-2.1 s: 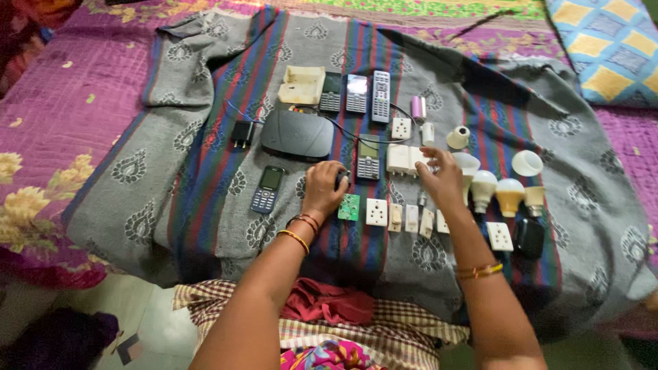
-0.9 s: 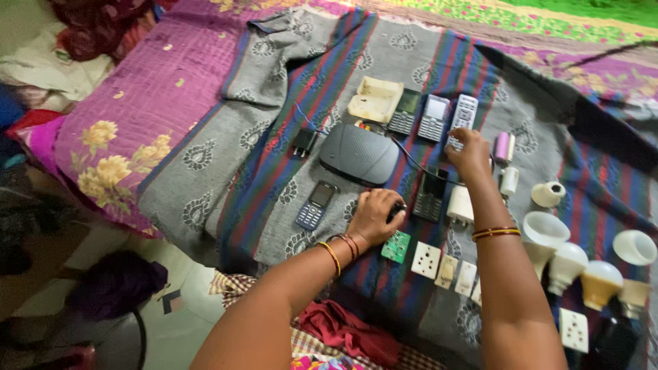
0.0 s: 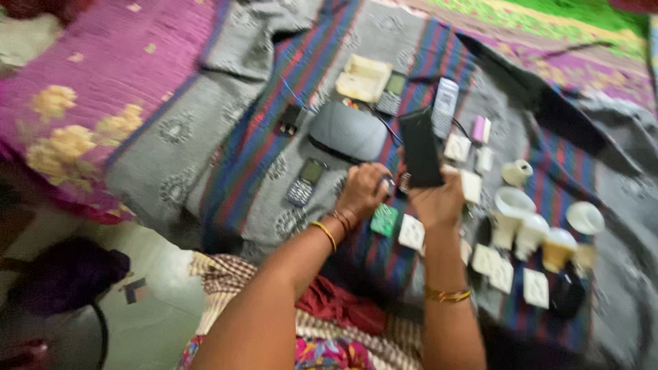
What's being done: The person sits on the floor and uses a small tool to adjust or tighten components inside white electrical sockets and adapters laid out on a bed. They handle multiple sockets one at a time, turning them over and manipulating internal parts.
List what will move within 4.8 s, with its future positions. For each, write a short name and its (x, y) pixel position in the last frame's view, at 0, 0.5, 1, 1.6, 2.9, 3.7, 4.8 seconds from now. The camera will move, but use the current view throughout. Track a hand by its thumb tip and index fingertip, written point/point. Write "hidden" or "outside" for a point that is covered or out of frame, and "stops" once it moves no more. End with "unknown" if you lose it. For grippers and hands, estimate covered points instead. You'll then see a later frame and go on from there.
keypad phone with black back: (421, 147) (380, 218) (384, 235) (381, 231) (390, 240) (390, 239) (469, 110)
left hand: (387, 184)/(388, 175) (359, 194)/(363, 190) (375, 227)/(369, 208) (377, 221)/(375, 198) (383, 219)/(383, 202) (373, 205)/(380, 201) (409, 227)/(408, 226)
right hand: (441, 171)/(423, 151) (401, 234)/(377, 218) (388, 253)/(392, 236) (377, 255)/(386, 234) (399, 255)/(392, 232) (385, 257)/(390, 241) (538, 165)/(532, 149)

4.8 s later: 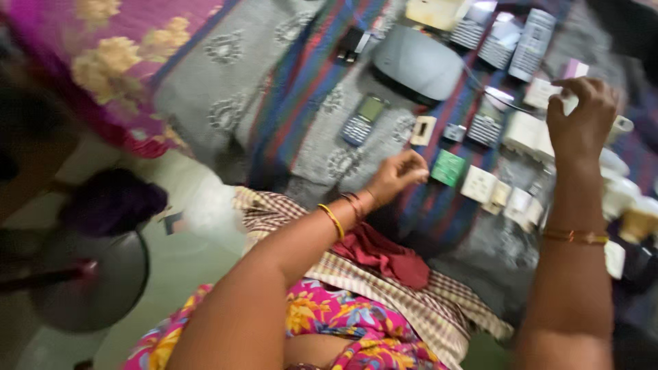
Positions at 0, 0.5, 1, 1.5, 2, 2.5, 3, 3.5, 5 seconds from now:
narrow white switch: (517, 205) (517, 205) (490, 205) (431, 188) (433, 193) (433, 193) (432, 187) (431, 183) (416, 173)
left hand: (424, 172)/(423, 172) (425, 163)/(425, 169) (429, 168)/(434, 171) (424, 186)/(431, 188) (421, 193)/(427, 189) (424, 196)/(423, 191) (422, 188)/(427, 179) (423, 187)/(425, 184) (418, 177)/(424, 154)
right hand: (560, 111)/(557, 93) (509, 238)/(523, 204) (469, 221)/(508, 199) (415, 202)/(445, 189) (417, 209)/(453, 182) (418, 207)/(452, 179) (421, 205)/(441, 186) (427, 199)/(436, 187) (510, 235)/(517, 228)

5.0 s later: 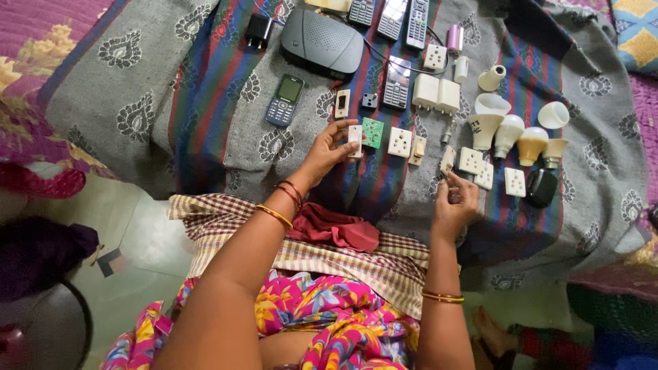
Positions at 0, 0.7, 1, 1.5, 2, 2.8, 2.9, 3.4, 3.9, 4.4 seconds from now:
narrow white switch: (355, 142) (357, 144) (359, 140) (360, 146) (367, 158) (438, 155) stops
left hand: (356, 145)/(357, 123) (348, 132)/(357, 128) (351, 138)/(357, 125) (353, 140)/(360, 130) (361, 150)/(369, 140) (359, 147)/(364, 147) stops
right hand: (445, 181)/(449, 173) (372, 174)/(371, 168) (372, 177)/(370, 172) (373, 175)/(376, 165) (364, 174)/(369, 143) (434, 172)/(441, 142) (433, 171)/(441, 140) (431, 174)/(439, 139) (435, 174)/(438, 139) (479, 186)/(488, 148)

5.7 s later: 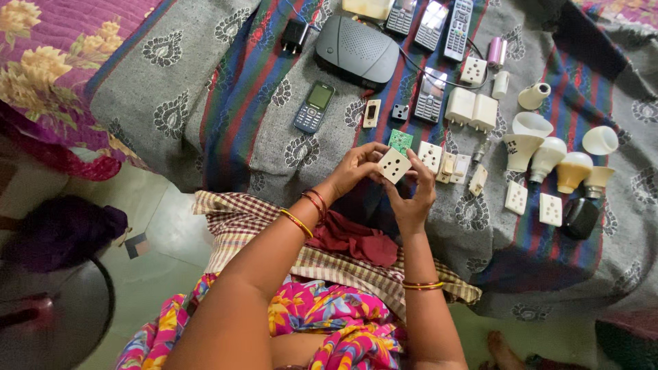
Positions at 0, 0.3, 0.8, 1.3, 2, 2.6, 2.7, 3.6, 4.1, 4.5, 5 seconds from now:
square socket with black back: (394, 165) (390, 162) (395, 161) (400, 161) (396, 163) (395, 163) (395, 162) (378, 151) stops
left hand: (379, 166)/(391, 152) (373, 166)/(391, 144) (379, 166)/(392, 143) (386, 173)/(393, 150) (384, 176)/(390, 150) (383, 173)/(390, 151) (383, 171)/(390, 149) (361, 150)/(377, 135) stops
right hand: (385, 176)/(412, 159) (391, 177)/(407, 162) (395, 176)/(410, 158) (410, 175)/(402, 168) (412, 172)/(393, 173) (412, 172)/(392, 174) (412, 172)/(392, 175) (472, 190)/(481, 179) (469, 194)/(480, 159) (462, 196)/(470, 152) (463, 198)/(473, 152)

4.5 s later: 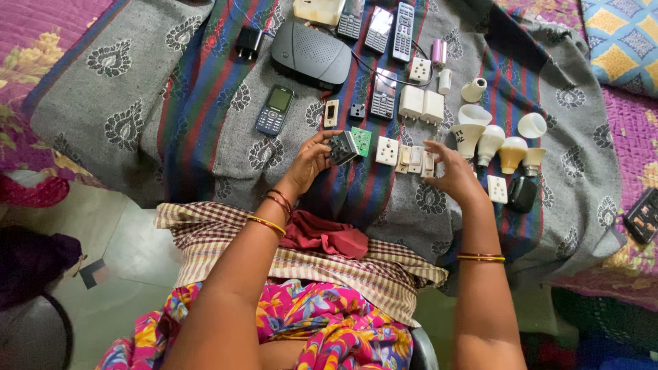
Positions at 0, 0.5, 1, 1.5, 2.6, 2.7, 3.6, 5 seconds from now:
square socket with black back: (342, 148) (342, 147) (342, 154) (350, 154) (345, 155) (345, 154) (454, 161) (453, 165)
left hand: (327, 147)/(341, 133) (327, 146)/(340, 133) (326, 151)/(345, 135) (333, 146)/(345, 139) (339, 159)/(346, 139) (337, 161)/(345, 140) (329, 135)/(343, 137) (327, 134)/(341, 140)
right hand: (424, 182)/(425, 140) (424, 184)/(429, 140) (357, 178)/(370, 140) (342, 166)/(357, 128) (343, 167)/(354, 152) (345, 166)/(358, 149) (445, 174)/(467, 153) (463, 197)/(466, 160)

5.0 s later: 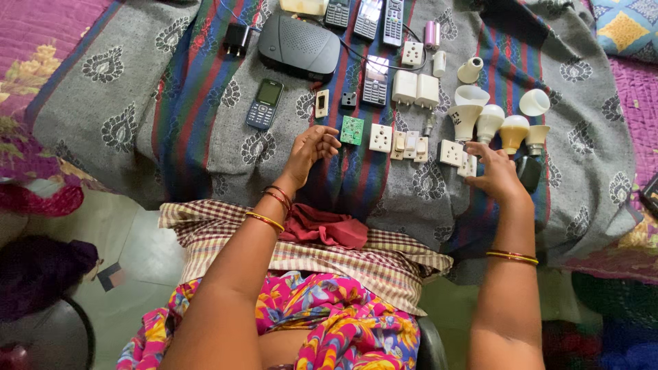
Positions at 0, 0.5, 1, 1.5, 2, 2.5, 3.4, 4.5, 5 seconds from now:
rectangular white socket: (498, 169) (498, 169) (500, 173) (501, 159) (345, 164) (347, 162) (358, 172) (374, 166) (374, 166)
left hand: (319, 128)/(335, 133) (318, 129)/(334, 134) (317, 130)/(334, 136) (323, 135)/(335, 136) (336, 146)/(351, 149) (350, 159)/(366, 153) (379, 180)/(384, 165) (388, 181)/(388, 157) (387, 180)/(388, 156)
right hand: (467, 184)/(468, 146) (477, 179)/(483, 140) (496, 196)/(494, 159) (482, 176)/(516, 140) (347, 183)/(370, 152) (363, 181)/(375, 161) (383, 190)/(386, 186) (396, 183)/(394, 182) (392, 185)/(393, 180)

